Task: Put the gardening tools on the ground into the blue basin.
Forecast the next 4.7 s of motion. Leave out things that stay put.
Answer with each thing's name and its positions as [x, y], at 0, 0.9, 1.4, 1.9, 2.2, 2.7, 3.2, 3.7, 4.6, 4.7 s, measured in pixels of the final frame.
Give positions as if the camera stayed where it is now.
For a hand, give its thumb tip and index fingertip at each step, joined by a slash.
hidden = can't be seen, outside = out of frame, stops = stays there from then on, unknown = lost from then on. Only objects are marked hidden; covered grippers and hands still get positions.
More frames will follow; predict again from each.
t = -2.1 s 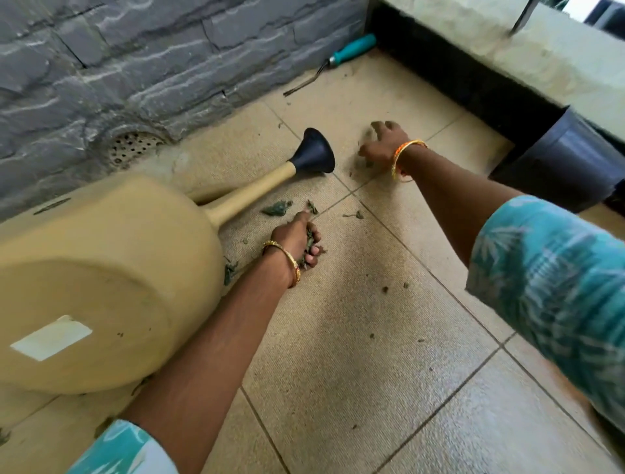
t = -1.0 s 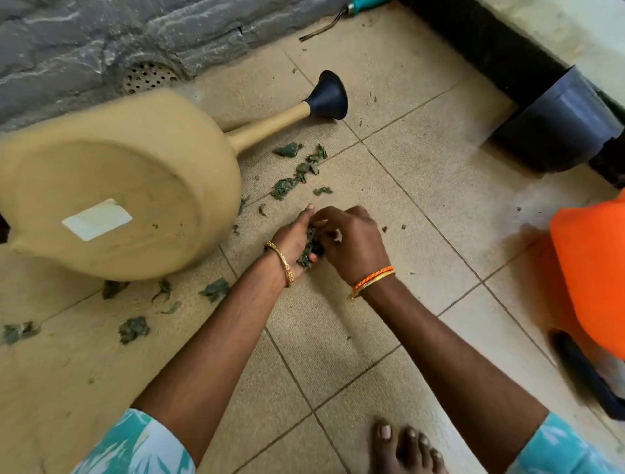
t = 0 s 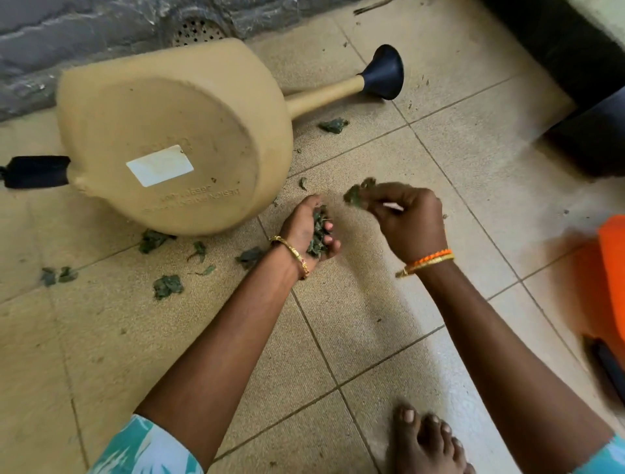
tan watering can: [181, 137] [181, 137] [181, 137] [181, 137] [181, 137] [201, 132] [302, 49] [358, 26] stops
bunch of dry green leaves: [318, 233] [292, 238] [259, 266] [237, 296] [220, 303] [176, 256] [222, 230] [221, 272] [189, 286] [189, 281]
left hand: [321, 195]/[333, 216] [302, 219]/[300, 227] [268, 231]/[253, 247] [216, 268]/[243, 291] [204, 281]/[216, 289] [152, 237]/[155, 205] [219, 203]/[234, 193] [219, 240]/[236, 248] [186, 253]/[178, 270] [186, 253]/[176, 270]
right hand: [361, 205]/[355, 196] [301, 170]/[314, 124] [305, 192]/[299, 191] [246, 279]/[241, 279] [257, 216]/[252, 226] [270, 85]/[264, 102] [391, 48]/[390, 67] [436, 99]/[396, 107] [296, 223]/[283, 220] [287, 221]/[278, 220]

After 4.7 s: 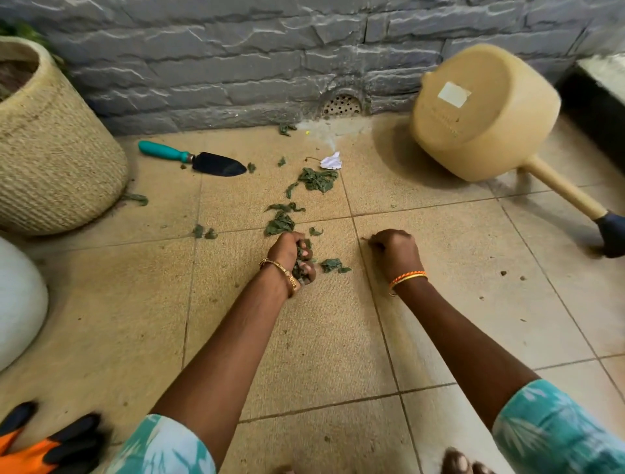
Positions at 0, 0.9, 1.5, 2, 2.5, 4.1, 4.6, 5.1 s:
bunch of dry green leaves: [303, 260] [281, 268] [257, 299] [273, 312] [241, 314] [250, 297] [259, 305] [264, 282]
left hand: [305, 240]/[301, 246] [278, 231]/[281, 253] [256, 264]/[261, 282] [267, 254]/[283, 283] [218, 275]/[234, 297] [244, 418]/[235, 417] [268, 288]/[265, 295] [241, 381]/[252, 403]
right hand: [380, 243]/[372, 241] [343, 263]/[370, 256] [315, 265]/[310, 266] [273, 290]/[273, 266] [297, 298]/[274, 282] [306, 253]/[301, 247] [278, 268]/[275, 262] [282, 238]/[276, 232]

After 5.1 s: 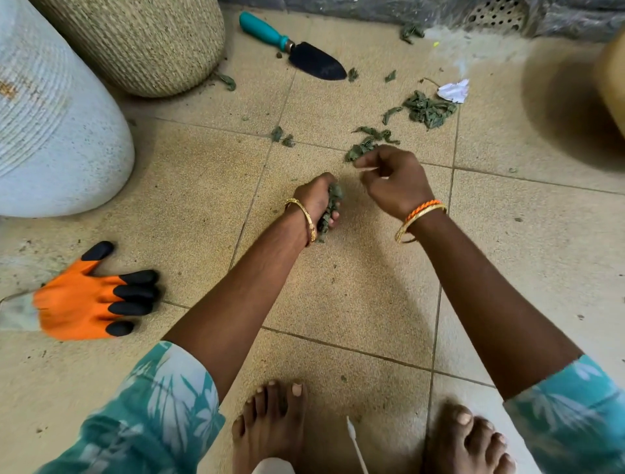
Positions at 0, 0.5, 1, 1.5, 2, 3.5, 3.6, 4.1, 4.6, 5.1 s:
bunch of dry green leaves: [330, 209] [322, 195] [352, 175] [356, 152] [354, 158] [353, 162] [356, 171] [310, 191] [253, 185] [249, 174]
white paper scrap: [453, 91] [453, 91] [453, 91] [453, 91] [453, 91] [399, 116] [370, 139] [327, 177] [265, 173] [265, 163]
left hand: [281, 295]/[284, 315] [332, 176]/[329, 179] [360, 139]/[361, 158] [352, 135]/[366, 142] [353, 133]/[362, 150] [359, 138]/[367, 147] [361, 141]/[371, 156] [313, 164]/[319, 175] [248, 162]/[259, 171] [250, 152]/[257, 157]
right hand: [366, 167]/[361, 158] [364, 164]/[358, 163] [368, 152]/[370, 143] [386, 123]/[393, 108] [398, 127]/[395, 117] [392, 119]/[401, 109] [366, 147]/[375, 140] [394, 159]/[405, 137] [278, 156]/[282, 125] [321, 179]/[311, 172]

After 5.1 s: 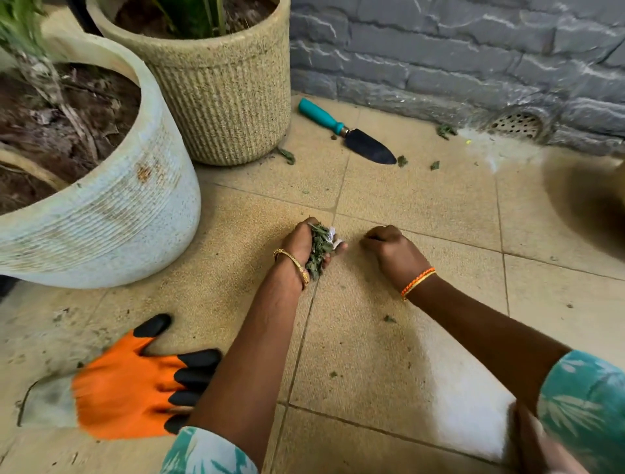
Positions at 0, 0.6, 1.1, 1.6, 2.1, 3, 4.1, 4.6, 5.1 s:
bunch of dry green leaves: [319, 248] [336, 240] [346, 226] [379, 221] [385, 207] [362, 202] [268, 252] hidden hidden
white paper scrap: [332, 237] [346, 227] [358, 214] [395, 211] [402, 196] [377, 189] [279, 236] hidden hidden
left hand: [320, 226]/[333, 234] [335, 219]/[345, 224] [350, 202]/[356, 202] [391, 191]/[392, 195] [393, 182]/[402, 190] [376, 171]/[381, 180] [269, 224]/[270, 235] unknown
right hand: [378, 254]/[369, 246] [383, 218]/[367, 206] [404, 164]/[394, 157] [409, 170]/[407, 172] [406, 183]/[403, 183] [415, 155]/[412, 150] [308, 168]/[293, 164] [274, 257]/[265, 252] [188, 369]/[192, 343]

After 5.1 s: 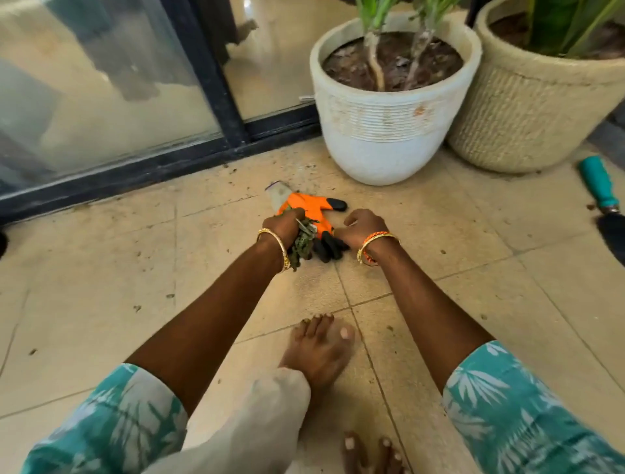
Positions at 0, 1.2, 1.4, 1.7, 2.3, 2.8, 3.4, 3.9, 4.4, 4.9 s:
bunch of dry green leaves: hidden [261, 252] [272, 246] [286, 264] outside hidden hidden hidden hidden outside
white paper scrap: hidden [274, 241] [284, 230] [295, 246] hidden hidden hidden hidden hidden outside
right hand: [331, 234]/[342, 229] [266, 221]/[260, 222] [270, 220]/[262, 220] [285, 213]/[279, 215] unknown

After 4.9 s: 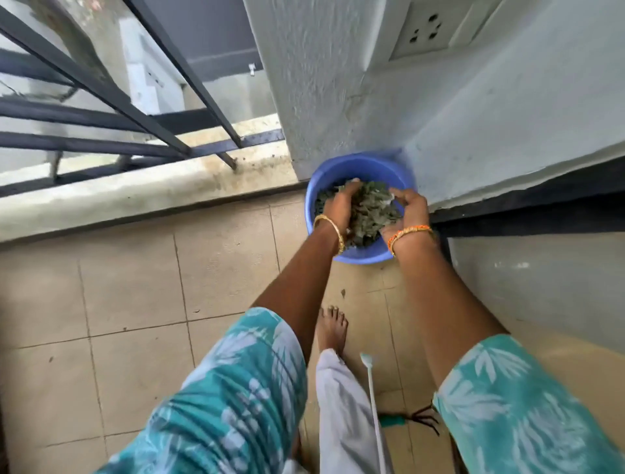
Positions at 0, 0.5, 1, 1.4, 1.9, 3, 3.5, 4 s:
bunch of dry green leaves: [369, 212] [352, 212] stops
white paper scrap: [385, 247] [383, 215] stops
left hand: [370, 184]/[365, 204] [319, 226]/[322, 230] [278, 288]/[280, 289] [277, 290]/[277, 294] [272, 289]/[274, 293] [346, 278]/[348, 245] [330, 344]/[369, 303] outside
right hand: [395, 192]/[387, 187] [369, 242]/[367, 238] [318, 303]/[334, 293] [307, 296]/[313, 291] [321, 294]/[321, 292] [390, 276]/[392, 268] [391, 380]/[399, 367] outside

